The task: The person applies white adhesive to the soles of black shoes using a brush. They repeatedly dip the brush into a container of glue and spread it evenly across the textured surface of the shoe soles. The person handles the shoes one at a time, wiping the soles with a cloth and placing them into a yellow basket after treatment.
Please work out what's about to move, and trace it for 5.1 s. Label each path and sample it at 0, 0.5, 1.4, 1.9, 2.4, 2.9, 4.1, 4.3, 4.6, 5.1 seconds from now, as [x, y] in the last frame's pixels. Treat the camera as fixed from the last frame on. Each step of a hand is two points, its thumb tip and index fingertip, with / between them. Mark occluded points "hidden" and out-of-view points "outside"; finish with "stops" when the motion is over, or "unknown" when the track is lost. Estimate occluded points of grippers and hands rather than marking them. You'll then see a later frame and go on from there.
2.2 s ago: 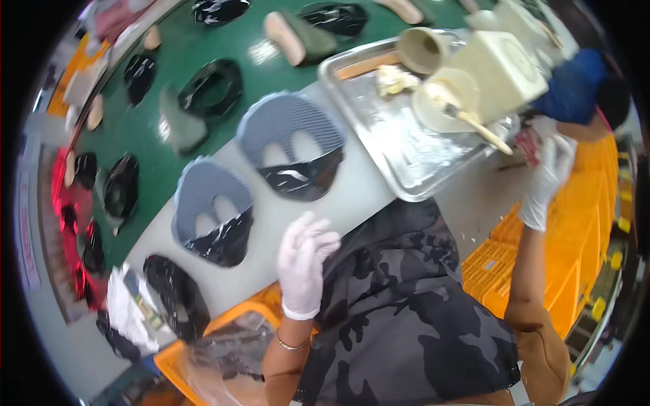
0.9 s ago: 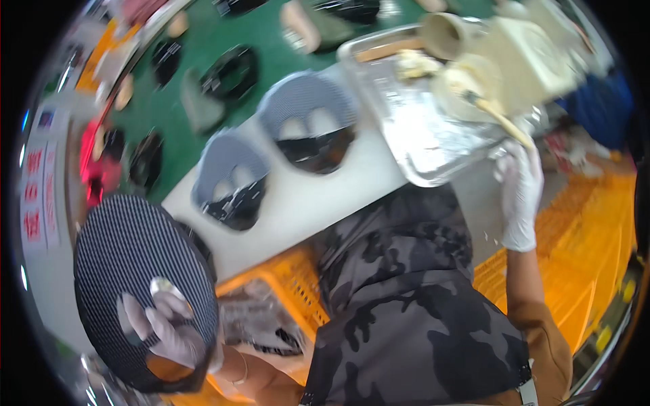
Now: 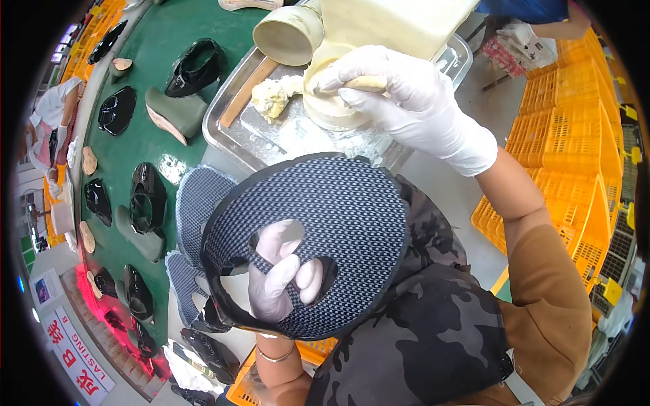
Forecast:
black glossy shoe upper with mesh lining: [305, 244] [337, 230] [331, 230] [299, 224] [306, 223] [298, 219] [275, 174] [269, 169] [259, 200] [265, 241]
wooden-handled glue brush: [357, 83] [405, 80] [403, 88] [409, 90] [429, 57] [437, 112] [422, 78] [415, 117] [415, 111] [453, 164]
left hand: [289, 263]/[292, 216] [316, 232]/[338, 202] [321, 234]/[327, 205] [289, 234]/[283, 205] [294, 251]/[280, 211] [308, 253]/[274, 212] [287, 185]/[271, 151] [282, 183]/[263, 150] [277, 190]/[252, 164] [287, 210]/[278, 213]
right hand: [351, 95]/[338, 81] [401, 87]/[385, 62] [393, 93]/[384, 86] [419, 74]/[404, 58] [452, 40]/[436, 16] [466, 82]/[454, 72] [425, 69]/[423, 44] [406, 100]/[398, 73] [407, 112]/[409, 67] [473, 133]/[456, 104]

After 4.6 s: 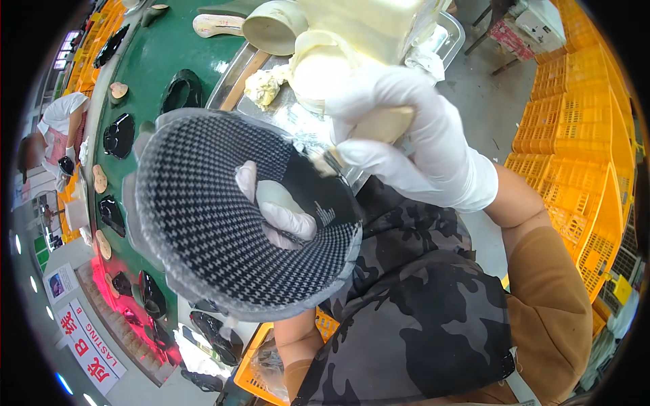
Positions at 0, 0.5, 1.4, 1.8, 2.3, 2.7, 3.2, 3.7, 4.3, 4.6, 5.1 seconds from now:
black glossy shoe upper with mesh lining: [244, 213] [236, 262] [234, 200] [232, 209] [225, 232] hidden outside [185, 20] [154, 44] [109, 101] [109, 101]
wooden-handled glue brush: [366, 134] [400, 194] [366, 80] stops
left hand: [258, 204]/[236, 181] [257, 231]/[245, 239] [249, 217]/[212, 206] [253, 221]/[218, 212] [308, 212]/[268, 197] [399, 228]/[398, 217] [393, 212]/[394, 204] [400, 214]/[399, 207] [394, 209]/[395, 204] [390, 212]/[392, 204] [381, 209]/[386, 200]
right hand: [349, 142]/[344, 95] [412, 169]/[406, 126] [384, 78]/[387, 62] [459, 107]/[456, 88] [363, 194]/[341, 204] outside outside outside [224, 6]/[225, 3] [338, 35]/[313, 31] [366, 36]/[352, 43]

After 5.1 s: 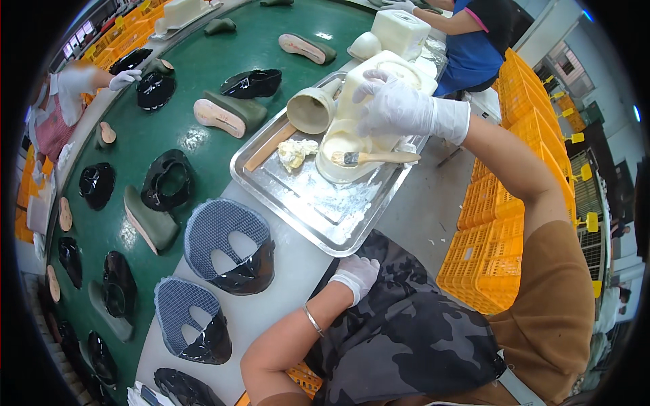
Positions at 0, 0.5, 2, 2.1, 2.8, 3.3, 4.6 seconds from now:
right hand: [377, 128]/[367, 131] [381, 125]/[374, 128] [364, 118]/[365, 114] [366, 118]/[366, 114] [355, 94]/[358, 93] [313, 138]/[313, 132] [290, 149]/[285, 148]

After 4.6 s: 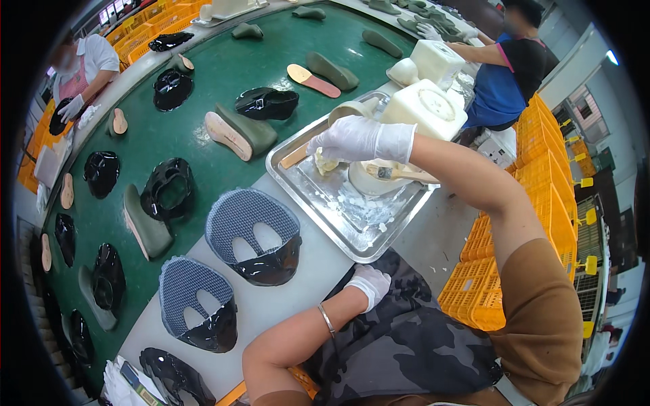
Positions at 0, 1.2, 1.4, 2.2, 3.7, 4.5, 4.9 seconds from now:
black glossy shoe upper with mesh lining: [267, 103] [267, 103] [267, 103] [294, 71] [377, 263] [360, 256] [331, 233]
crumpled white cloth: hidden [433, 169] [440, 172] [462, 184] [451, 164] [439, 211] [449, 123]
left hand: [377, 286]/[379, 279] [391, 290]/[402, 263] [267, 120]/[260, 105] [264, 97]/[290, 77] [380, 333]/[402, 313] [377, 327]/[391, 306] [331, 287]/[366, 258]
right hand: [327, 155]/[321, 154] [430, 173]/[432, 164] [441, 173]/[442, 162] [469, 180]/[464, 168] [440, 170]/[438, 164] [442, 222]/[440, 216] [447, 122]/[443, 114]

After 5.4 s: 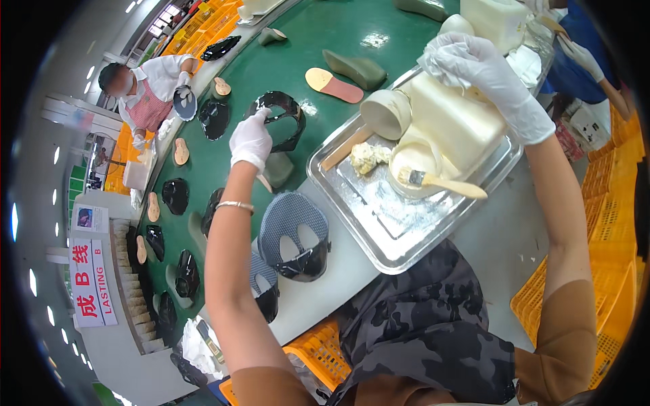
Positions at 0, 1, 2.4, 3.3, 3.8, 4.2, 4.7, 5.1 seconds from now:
black glossy shoe upper with mesh lining: [276, 120] [274, 144] stops
black glossy shoe upper with mesh lining: [294, 236] [294, 236] [294, 236] [294, 236] [294, 236] [277, 226] [356, 241] [357, 248]
crumpled white cloth: [447, 63] [446, 59] [457, 42] [458, 38] [461, 39] [461, 44] [456, 48] [391, 236]
left hand: [258, 129]/[267, 113] [349, 279]/[357, 265] outside outside [285, 275]/[300, 258] [292, 275]/[282, 254] [346, 307]/[358, 311] [351, 316]/[354, 316]
right hand: [438, 57]/[432, 56] [439, 56]/[432, 58] [451, 34]/[447, 26] [457, 26]/[454, 17] [456, 29]/[452, 19] [459, 34]/[454, 28] [456, 36]/[451, 33] [407, 238]/[393, 201]

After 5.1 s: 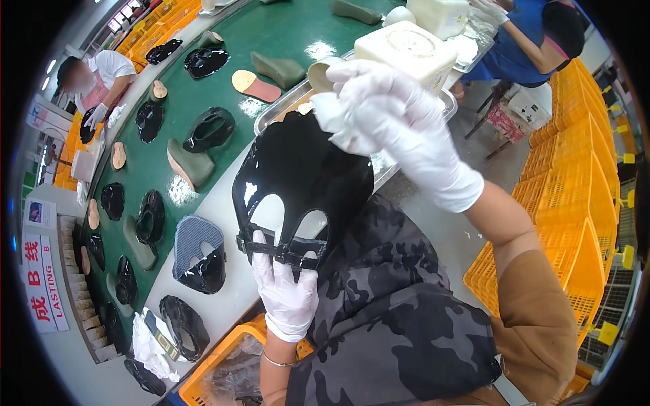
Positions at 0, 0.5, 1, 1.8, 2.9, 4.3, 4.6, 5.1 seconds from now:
black glossy shoe upper with mesh lining: [303, 193] [297, 211] [301, 208] [280, 199] [252, 198] [259, 47] [261, 61] [233, 88]
crumpled white cloth: [340, 117] [339, 105] [310, 122] [477, 78] [424, 127] [411, 136] hidden hidden
left hand: [303, 268]/[307, 265] [303, 278]/[296, 259] [303, 273]/[304, 258] [300, 271]/[290, 267] [225, 271]/[246, 273] [259, 157]/[259, 157] [263, 155]/[262, 155] [271, 156]/[264, 155]
right hand: [355, 113]/[341, 87] [343, 106]/[331, 110] [332, 150]/[327, 135] [472, 81]/[467, 73] [440, 120]/[443, 101] [276, 53]/[282, 45] [278, 69]/[281, 61] [222, 152]/[222, 150]

